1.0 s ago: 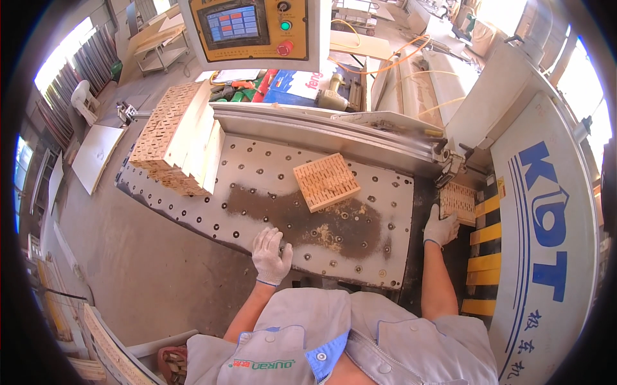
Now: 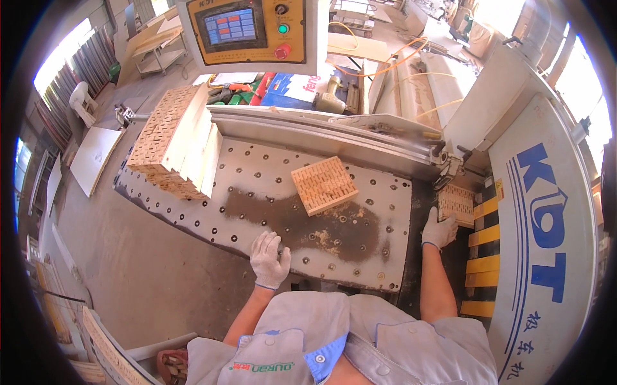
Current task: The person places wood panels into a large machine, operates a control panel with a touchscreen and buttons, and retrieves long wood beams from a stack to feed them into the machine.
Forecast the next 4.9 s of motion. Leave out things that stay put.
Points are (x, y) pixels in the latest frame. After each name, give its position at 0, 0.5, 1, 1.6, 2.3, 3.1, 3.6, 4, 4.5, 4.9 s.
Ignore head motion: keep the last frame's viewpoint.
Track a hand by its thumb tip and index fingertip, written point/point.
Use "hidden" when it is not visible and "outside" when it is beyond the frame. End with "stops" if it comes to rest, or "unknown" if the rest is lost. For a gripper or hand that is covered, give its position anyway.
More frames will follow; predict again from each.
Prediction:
small square slotted wood block: (324, 185) (317, 174) stops
wide rectangular slotted wood panel: (457, 205) (455, 204) (455, 205) (455, 205) (455, 207) (436, 237) (335, 254) (331, 245) (322, 241) (322, 241)
narrow rectangular slotted wood panel: hidden hidden hidden hidden hidden hidden hidden (457, 239) (455, 232) (467, 211)
left hand: (285, 249)/(279, 238) (304, 220)/(292, 203) (304, 224)/(297, 211) (303, 225)/(296, 213) (301, 225)/(296, 213) (314, 228)/(311, 214) (345, 275)/(350, 242) (338, 263)/(341, 230) (326, 261)/(325, 228) (325, 262)/(325, 228)
right hand: (434, 209)/(456, 215) (432, 209)/(454, 215) (433, 208)/(454, 214) (433, 209)/(455, 215) (421, 211)/(447, 205) (392, 255)/(417, 239) (474, 218)/(490, 223) (433, 254)/(453, 251) (443, 238)/(464, 236) (460, 212)/(478, 216)

